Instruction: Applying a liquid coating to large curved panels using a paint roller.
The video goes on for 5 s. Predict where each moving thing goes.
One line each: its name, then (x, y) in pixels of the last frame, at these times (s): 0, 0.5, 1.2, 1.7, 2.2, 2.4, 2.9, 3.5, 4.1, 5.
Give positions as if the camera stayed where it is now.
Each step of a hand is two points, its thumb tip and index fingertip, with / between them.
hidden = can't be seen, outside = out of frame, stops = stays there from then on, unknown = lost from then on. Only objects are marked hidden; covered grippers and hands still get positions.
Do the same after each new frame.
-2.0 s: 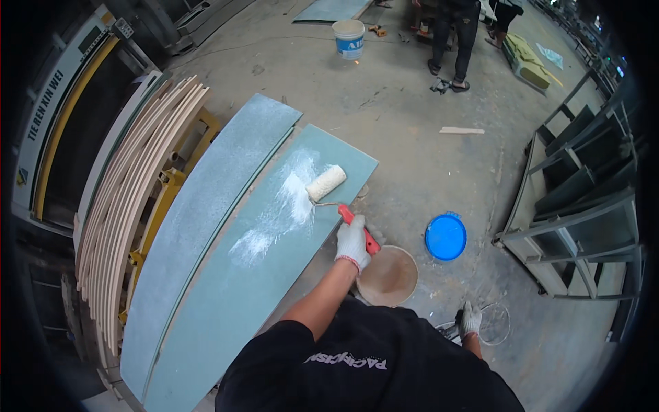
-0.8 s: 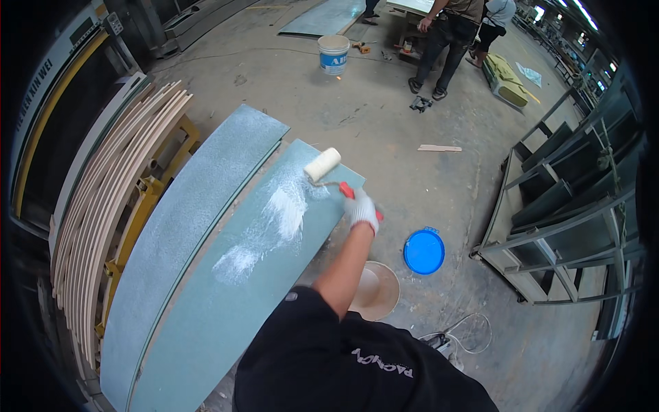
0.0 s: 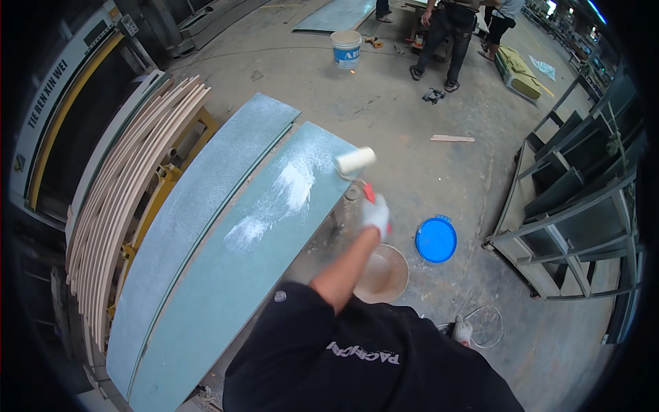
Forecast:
paint roller with red handle: (355, 162) (278, 207) (296, 183) (313, 189) (257, 266) (272, 242) (263, 246) (382, 92) (343, 138) (342, 160)
left hand: (378, 193)/(379, 200) (257, 235)/(252, 226) (265, 195)/(262, 183) (284, 194)/(281, 183) (227, 289)/(224, 273) (244, 261)/(238, 250) (238, 261)/(236, 246) (362, 148)/(354, 157) (356, 160)/(360, 168) (360, 187)/(356, 191)
right hand: (460, 313)/(454, 320) (444, 294)/(439, 296) (425, 319)/(423, 317) (434, 317)/(423, 321) (431, 306)/(428, 304) (435, 309)/(431, 308) (431, 324)/(427, 324) (439, 312)/(435, 314) (461, 326)/(456, 327) (459, 309)/(454, 312)

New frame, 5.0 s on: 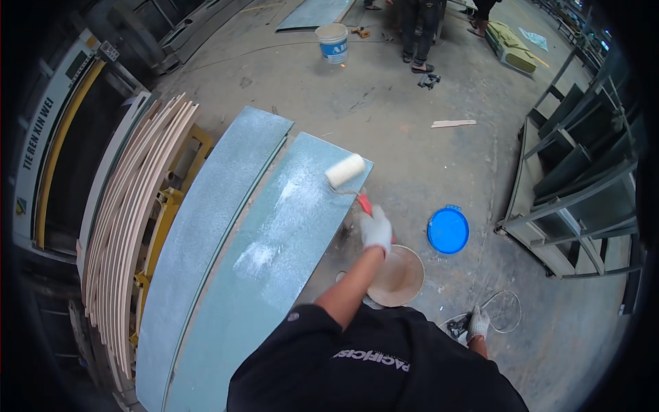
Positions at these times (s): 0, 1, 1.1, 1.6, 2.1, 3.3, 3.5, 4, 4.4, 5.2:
paint roller with red handle: (345, 171) (266, 269) (272, 236) (255, 229) (269, 193) (316, 169) (304, 210) (345, 151) (290, 258) (238, 303)
left hand: (367, 198)/(364, 201) (254, 307)/(242, 289) (261, 275)/(248, 257) (231, 250)/(227, 231) (238, 227)/(235, 210) (274, 203)/(270, 188) (267, 246)/(263, 226) (317, 187)/(307, 170) (257, 291)/(251, 266) (213, 334)/(207, 316)
right hand: (477, 307)/(472, 311) (454, 292)/(449, 295) (451, 302)/(447, 303) (434, 301)/(430, 305) (438, 304)/(434, 308) (431, 291)/(427, 299) (431, 289)/(427, 294) (438, 295)/(432, 300) stops

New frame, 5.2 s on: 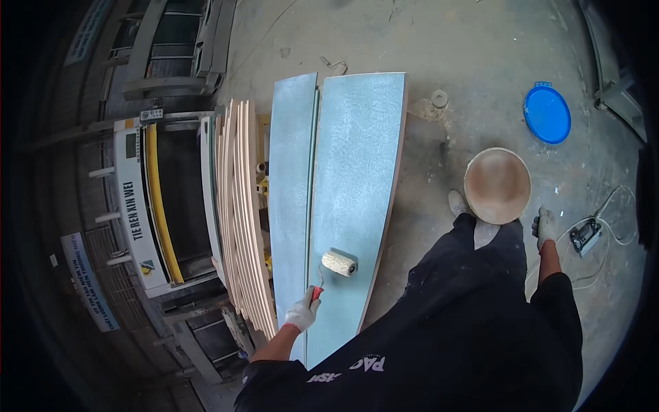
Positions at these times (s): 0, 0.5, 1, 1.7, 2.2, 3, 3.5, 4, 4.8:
paint roller with red handle: (338, 264) (316, 90) (331, 290) (349, 285) (333, 308) (496, 192) (493, 185) (494, 173) (495, 189)
left hand: (319, 300)/(312, 284) (320, 113)/(314, 109) (320, 322)/(313, 311) (342, 320)/(332, 307) (339, 335)/(331, 326) (489, 204)/(483, 202) (486, 185)/(481, 186) (484, 181)/(477, 180) (487, 185)/(483, 182)
right hand: (544, 204)/(539, 211) (545, 217)/(543, 222) (571, 195)/(568, 207) (527, 272)/(528, 275) (483, 232)/(485, 239) (526, 270)/(530, 270) (530, 269)/(533, 263) (527, 272)/(530, 266) (524, 271)/(527, 263)

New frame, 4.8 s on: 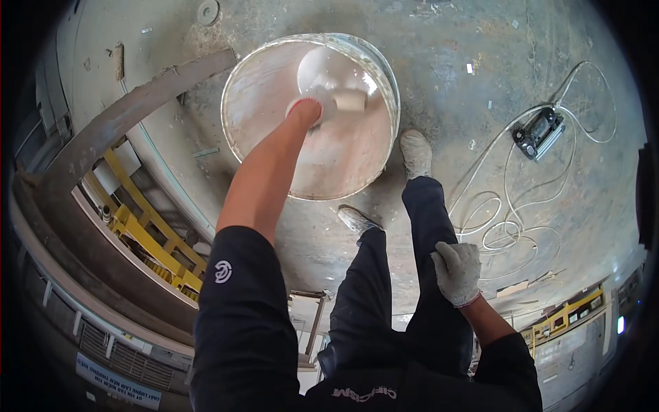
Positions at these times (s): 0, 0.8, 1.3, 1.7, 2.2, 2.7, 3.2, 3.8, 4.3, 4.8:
paint roller with red handle: (349, 101) (345, 62) (335, 66) (322, 142) (317, 113) (233, 254) (135, 407) (252, 352) (270, 364) (269, 366)
left hand: (330, 102)/(323, 99) (335, 97)/(332, 97) (327, 119)/(317, 104) (322, 237)/(302, 221) (357, 207)/(345, 197) (303, 284)/(325, 270) (188, 402)/(184, 390) (266, 369)/(257, 365) (278, 375)/(272, 373) (277, 371)/(272, 369)
right hand: (437, 256)/(439, 246) (442, 256)/(445, 248) (438, 256)/(441, 249) (434, 259)/(437, 252) (435, 269)/(439, 262) (462, 300)/(468, 292) (475, 322)/(481, 315) (367, 325)/(378, 311) (391, 330)/(399, 323) (345, 328)/(351, 321)

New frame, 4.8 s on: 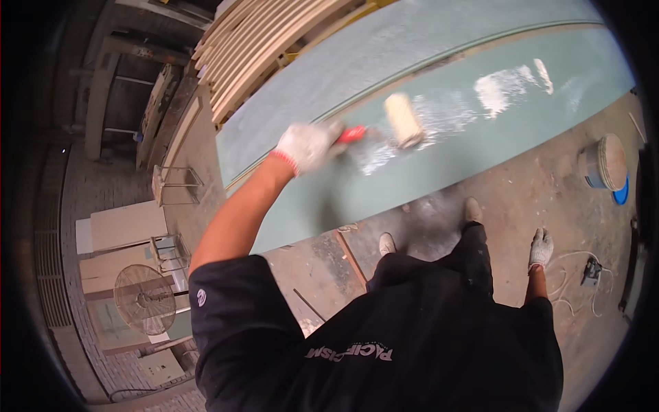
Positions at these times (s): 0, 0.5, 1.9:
paint roller with red handle: (403, 121) (244, 214) (474, 156)
left hand: (343, 146)/(336, 132) (213, 234)/(210, 222) (396, 176)/(403, 148)
right hand: (541, 227)/(538, 230) (469, 269)/(471, 269) (450, 304)/(451, 304)

